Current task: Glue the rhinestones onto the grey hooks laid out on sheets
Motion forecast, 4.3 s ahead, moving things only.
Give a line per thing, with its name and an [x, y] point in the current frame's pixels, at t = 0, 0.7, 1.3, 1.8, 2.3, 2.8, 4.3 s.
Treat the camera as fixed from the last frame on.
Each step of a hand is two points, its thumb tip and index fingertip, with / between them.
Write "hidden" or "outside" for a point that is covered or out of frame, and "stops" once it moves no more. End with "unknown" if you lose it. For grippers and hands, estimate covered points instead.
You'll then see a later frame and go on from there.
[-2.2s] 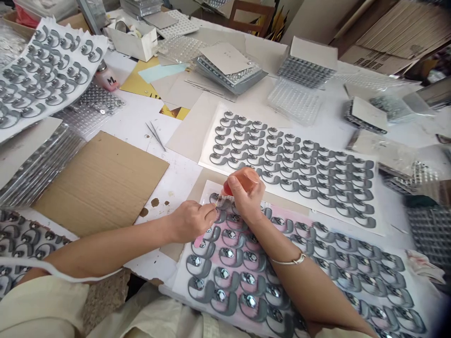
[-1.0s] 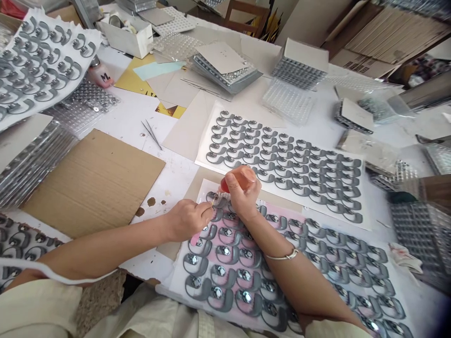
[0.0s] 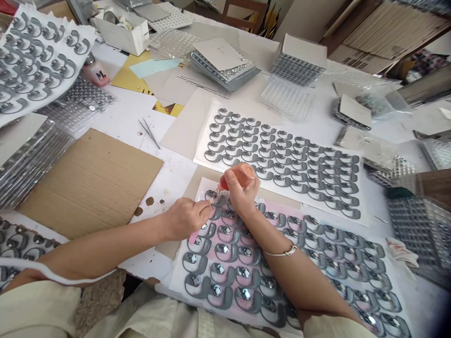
orange glue bottle with red cap: [236, 177] [236, 178] [242, 177] [238, 178] [238, 179] [240, 182] [237, 187]
right hand: [226, 170]/[227, 182] [225, 172]/[226, 181] [235, 169]/[234, 180] [229, 170]/[230, 182] [227, 173]/[228, 181] [226, 175]/[229, 186] [221, 183]/[226, 189]

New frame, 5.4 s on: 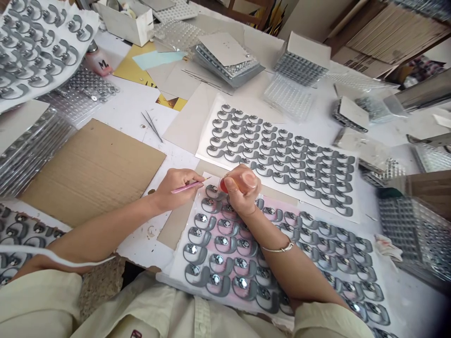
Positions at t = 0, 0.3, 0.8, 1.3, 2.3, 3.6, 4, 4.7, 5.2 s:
orange glue bottle with red cap: [239, 181] [239, 180] [259, 162] [243, 188] [235, 194] [237, 196] stops
pink rhinestone picker pen: [190, 186] [189, 186] [189, 208] [191, 228] [191, 236] stops
left hand: [202, 185]/[205, 184] [201, 184]/[204, 182] [202, 202]/[205, 204] [200, 215]/[206, 216] [201, 219]/[202, 220] stops
right hand: [225, 177]/[226, 182] [227, 176]/[227, 181] [263, 151]/[259, 159] [235, 180]/[232, 189] [222, 188]/[221, 197] [224, 191]/[223, 197] [229, 189]/[228, 195] [223, 190]/[223, 197] [224, 191]/[225, 198]

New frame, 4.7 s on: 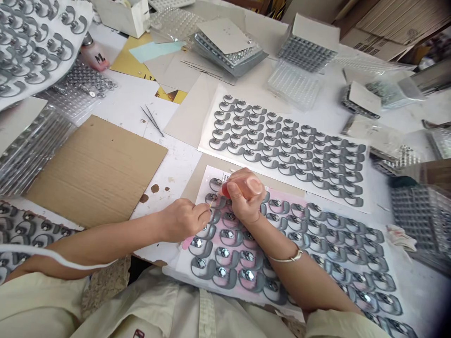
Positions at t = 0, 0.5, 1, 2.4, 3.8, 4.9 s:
orange glue bottle with red cap: [242, 188] [243, 189] [242, 193] [240, 194] [259, 173] [232, 201]
pink rhinestone picker pen: [195, 230] [194, 231] [194, 229] [187, 205] [179, 238] [187, 254]
left hand: [208, 214]/[205, 216] [206, 214]/[205, 215] [204, 215]/[205, 215] [202, 198]/[203, 199] [196, 226]/[200, 225] [198, 235]/[201, 233]
right hand: [228, 183]/[228, 190] [229, 183]/[230, 191] [226, 187]/[229, 194] [225, 190]/[226, 195] [270, 162]/[258, 169] [220, 196]/[220, 203]

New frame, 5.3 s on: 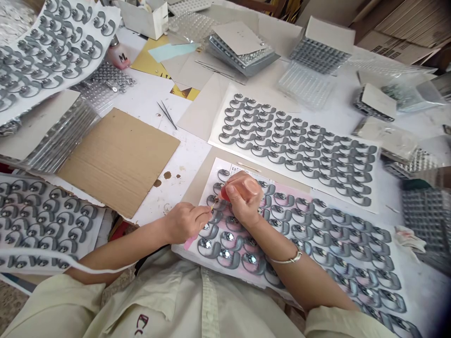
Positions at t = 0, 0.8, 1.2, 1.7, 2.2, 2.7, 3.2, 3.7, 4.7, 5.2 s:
orange glue bottle with red cap: [240, 189] [241, 190] [242, 189] [242, 192] [247, 192] [244, 193] [244, 195] [244, 198] stops
pink rhinestone picker pen: [197, 232] [196, 232] [196, 232] [195, 231] [195, 231] [195, 231] [194, 231] [194, 229] [192, 228] [188, 221]
left hand: [206, 217]/[210, 216] [205, 218]/[212, 216] [204, 217]/[212, 216] [205, 216]/[212, 216] [205, 217]/[211, 216] [203, 216]/[211, 215] [204, 216]/[210, 215] [203, 216]/[210, 216] [204, 213]/[210, 213] [199, 207]/[207, 209]
right hand: [227, 185]/[227, 190] [229, 185]/[227, 191] [229, 186]/[228, 191] [229, 187]/[228, 193] [234, 186]/[232, 195] [230, 188]/[229, 193] [228, 191]/[230, 195] [228, 193]/[229, 199] [225, 197]/[226, 201] [225, 197]/[225, 200]

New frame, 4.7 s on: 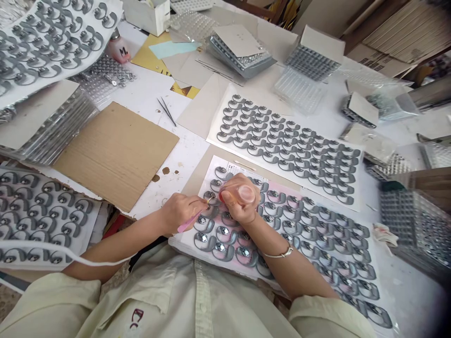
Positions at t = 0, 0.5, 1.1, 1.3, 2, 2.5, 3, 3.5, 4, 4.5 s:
orange glue bottle with red cap: [238, 194] [238, 194] [237, 194] [239, 194] [252, 177] [235, 195] [229, 197] stops
pink rhinestone picker pen: [190, 222] [187, 215] [186, 214] [186, 213] [178, 233] [183, 241] stops
left hand: [202, 208]/[208, 208] [198, 202]/[205, 203] [199, 201]/[204, 201] [200, 201]/[204, 200] [195, 221]/[199, 222] [193, 224]/[200, 223] stops
right hand: [223, 191]/[224, 195] [223, 191]/[222, 195] [224, 191]/[222, 194] [227, 191]/[224, 193] [251, 169]/[246, 175] [226, 188]/[224, 194] [216, 193]/[217, 196] [216, 193]/[216, 198] stops

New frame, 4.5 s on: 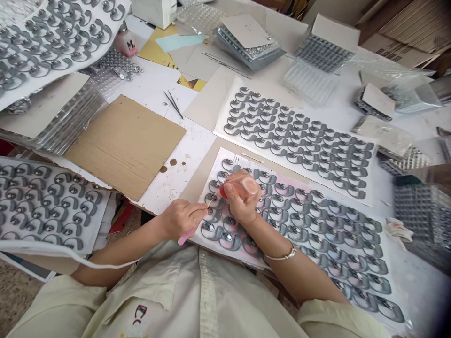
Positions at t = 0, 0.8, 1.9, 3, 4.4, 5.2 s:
orange glue bottle with red cap: [240, 189] [241, 188] [241, 192] [240, 193] [256, 173] [233, 199]
pink rhinestone picker pen: [190, 229] [190, 229] [190, 228] [184, 214] [180, 242] [190, 254]
left hand: [201, 215]/[208, 213] [201, 214]/[207, 213] [201, 214]/[208, 213] [200, 205]/[203, 203] [198, 227]/[202, 228] [200, 234]/[203, 231]
right hand: [226, 184]/[225, 190] [227, 184]/[225, 191] [225, 187]/[228, 194] [226, 189]/[224, 196] [256, 159]/[255, 172] [222, 196]/[222, 204]

